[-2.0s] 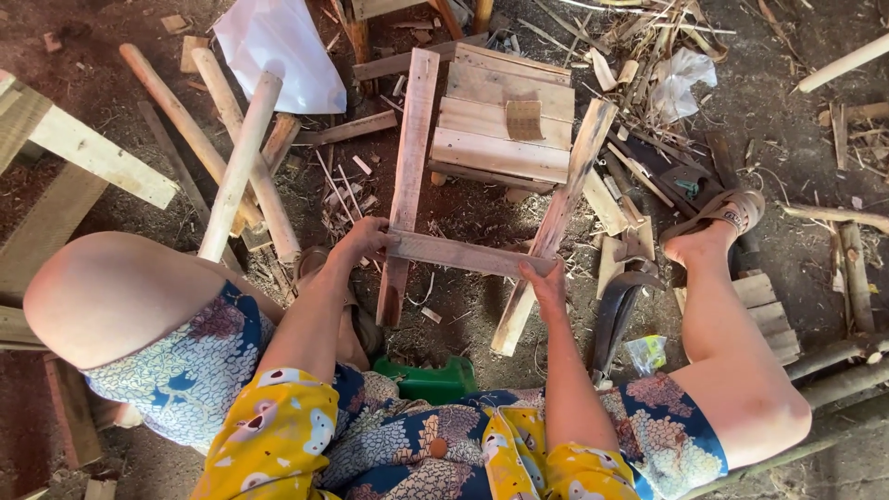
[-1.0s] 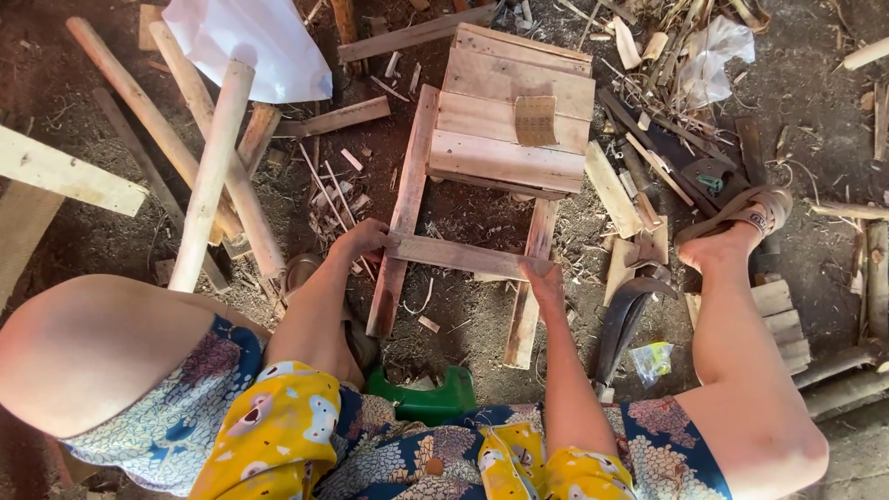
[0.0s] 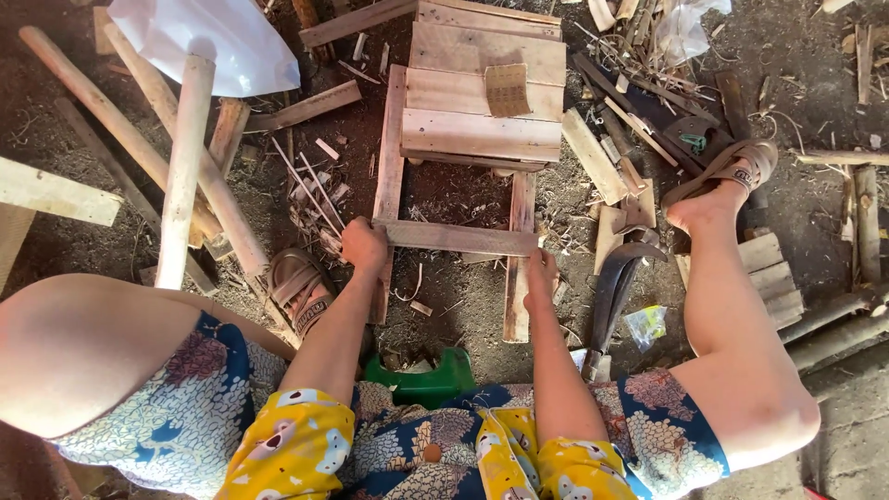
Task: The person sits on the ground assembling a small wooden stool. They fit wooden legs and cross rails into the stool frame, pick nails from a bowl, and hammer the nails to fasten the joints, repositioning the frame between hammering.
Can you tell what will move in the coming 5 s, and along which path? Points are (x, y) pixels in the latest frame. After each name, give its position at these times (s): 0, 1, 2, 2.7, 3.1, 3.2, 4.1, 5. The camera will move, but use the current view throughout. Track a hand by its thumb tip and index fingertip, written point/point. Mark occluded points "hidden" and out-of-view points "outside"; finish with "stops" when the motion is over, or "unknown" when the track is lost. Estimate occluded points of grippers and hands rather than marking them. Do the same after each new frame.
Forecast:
long wooden stool leg: (521, 219) (525, 224) (525, 224) (537, 227) (539, 225) (538, 225) (524, 222) (527, 222)
left hand: (380, 230)/(368, 228) (423, 257)/(436, 226) (426, 254)/(436, 223) (428, 254)/(437, 222) (427, 253)/(436, 221) (428, 253)/(435, 221) (425, 254)/(434, 226) (419, 252)/(434, 225)
right hand: (534, 250)/(536, 250) (534, 263)/(539, 233) (541, 239)/(535, 250) (549, 253)/(544, 258) (553, 245)/(549, 252) (566, 245)/(560, 250) (535, 267)/(543, 259) (511, 288)/(534, 263)

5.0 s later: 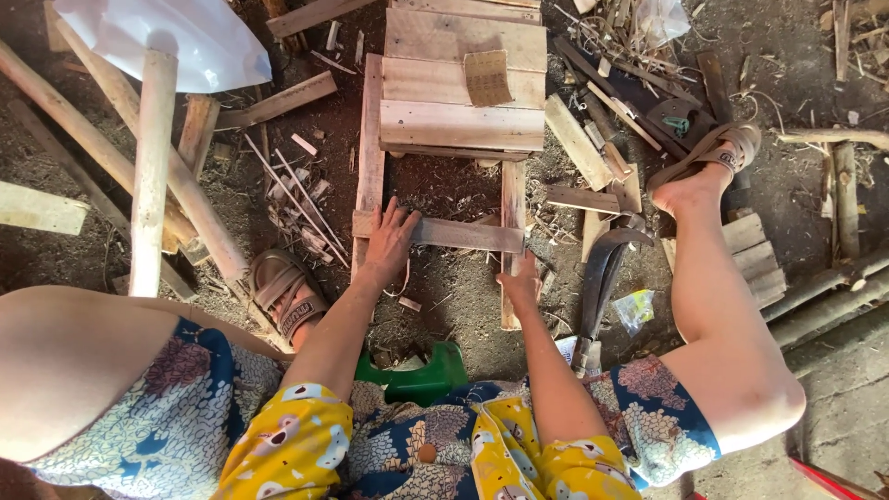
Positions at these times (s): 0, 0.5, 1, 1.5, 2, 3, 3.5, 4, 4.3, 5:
left hand: (403, 243)/(418, 215) (363, 215)/(351, 201) (363, 222)/(355, 204) (370, 217)/(356, 208) (367, 209)/(356, 202) (384, 243)/(355, 205) (382, 244)/(357, 208) stops
right hand: (498, 276)/(521, 250) (520, 243)/(532, 232) (516, 242)/(526, 232) (509, 231)/(517, 236) (512, 230)/(524, 225) (517, 228)/(529, 221) (518, 226)/(530, 217) (517, 225)/(530, 215) (516, 227)/(528, 216) (499, 243)/(530, 216)

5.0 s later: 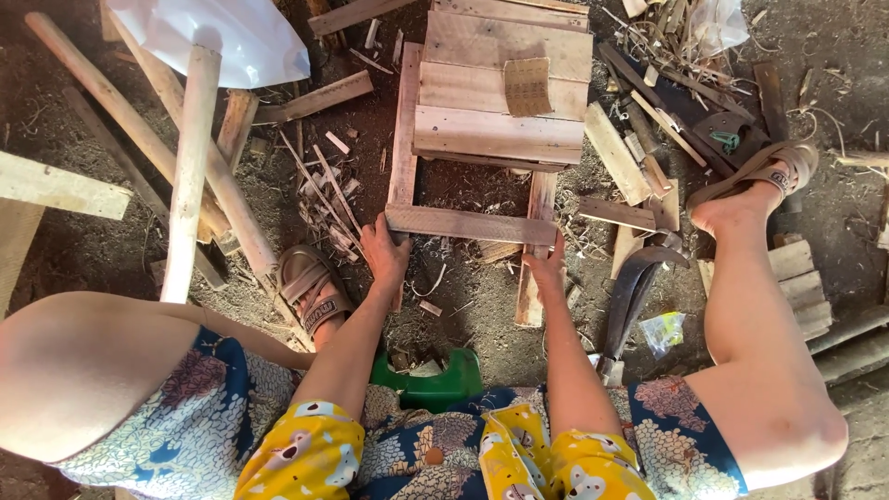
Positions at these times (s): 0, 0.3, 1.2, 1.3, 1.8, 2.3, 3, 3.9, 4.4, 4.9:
short wooden cross rail: (471, 225) (471, 225) (472, 226) (473, 227) (472, 225) (474, 227) (480, 226) (420, 237) stops
long wooden stool leg: (403, 176) (403, 176) (408, 178) (409, 179) (406, 179) (410, 182) (370, 177) stops
long wooden stool leg: (540, 207) (543, 207) (546, 207) (547, 208) (545, 208) (546, 210) (549, 207) (513, 214) stops
left hand: (409, 243)/(384, 215) (409, 243)/(384, 215) (394, 226)/(385, 213) (395, 225)/(387, 213) (397, 227)/(388, 210) (396, 225)/(382, 211) (465, 263)/(464, 213) outside outside unknown
right hand: (525, 253)/(559, 227) (526, 253)/(558, 228) (549, 237)/(557, 232) (549, 236)/(557, 231) (548, 237)/(557, 231) (548, 238)/(554, 234) (564, 232)/(567, 224) (596, 212)/(607, 200) (737, 226)/(725, 220) (507, 226)/(506, 234)

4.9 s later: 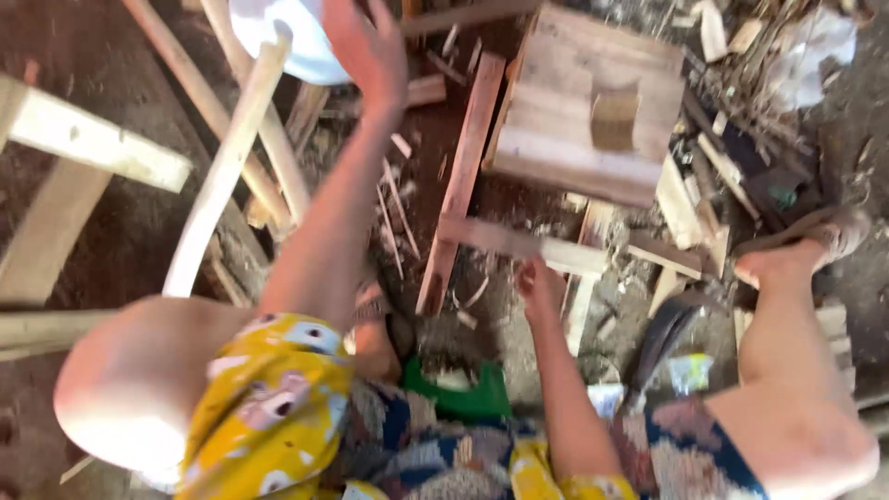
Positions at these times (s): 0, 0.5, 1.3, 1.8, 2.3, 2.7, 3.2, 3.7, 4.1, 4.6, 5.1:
short wooden cross rail: (521, 246) (521, 246) (534, 261) (528, 248) (519, 250) (526, 231) (528, 227) (543, 240) stops
blue-rimmed bowl of nails: hidden hidden hidden hidden hidden hidden outside outside (679, 151) (723, 232) (696, 243)
right hand: (544, 247)/(539, 254) (529, 238)/(521, 249) (586, 246)/(595, 244) (575, 244)/(587, 242) (576, 252)/(586, 249) (584, 254)/(594, 252) (588, 272)/(598, 261) (630, 268)/(628, 262) (760, 237)/(762, 241) (752, 285)/(776, 281) (703, 272)/(713, 271)

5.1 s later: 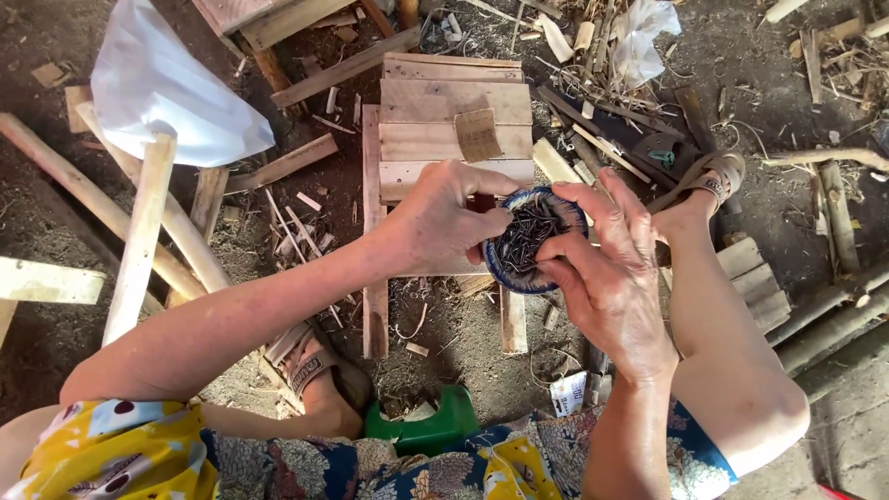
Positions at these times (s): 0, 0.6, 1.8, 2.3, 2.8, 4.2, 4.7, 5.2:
blue-rimmed bowl of nails: (533, 240) (529, 245) (531, 251) (514, 243) (491, 235) (409, 122) (409, 115) (409, 115)
small metal nail: hidden hidden hidden hidden (518, 216) (549, 214) (439, 246) (428, 270)
left hand: (504, 227)/(536, 205) (497, 229)/(528, 197) (498, 230)/(524, 201) (485, 223)/(504, 198) (460, 224)/(475, 210) (376, 119)/(377, 112) (427, 258)/(433, 245) (430, 277)/(433, 267)
right hand: (545, 266)/(547, 264) (549, 246)/(553, 261) (595, 230)/(589, 237) (534, 236)/(540, 246) (525, 209)/(520, 217) (554, 218)/(561, 203) (444, 247)/(448, 240) (431, 271)/(437, 266)

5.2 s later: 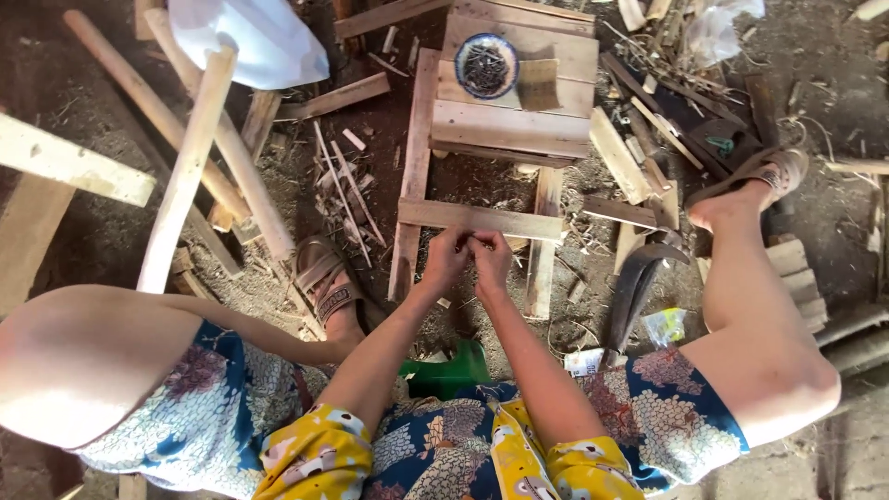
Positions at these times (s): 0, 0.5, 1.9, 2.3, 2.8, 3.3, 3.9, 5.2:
black-handled hammer: (640, 281) (640, 281) (644, 269) (647, 271) (655, 255) (574, 235) (429, 238) (414, 231)
left hand: (469, 243)/(473, 234) (418, 212)/(420, 207) (401, 214)/(399, 209) (407, 218)/(402, 215) (407, 220)/(403, 218) (409, 223)/(404, 221) (413, 222)/(407, 220) (416, 225)/(411, 222)
right hand: (469, 238)/(475, 234) (632, 289)/(651, 293) (623, 304)/(644, 303) (630, 309)/(639, 311) (629, 275)/(629, 285) (569, 228)/(584, 232) (448, 243)/(454, 247) (426, 239)/(437, 239)

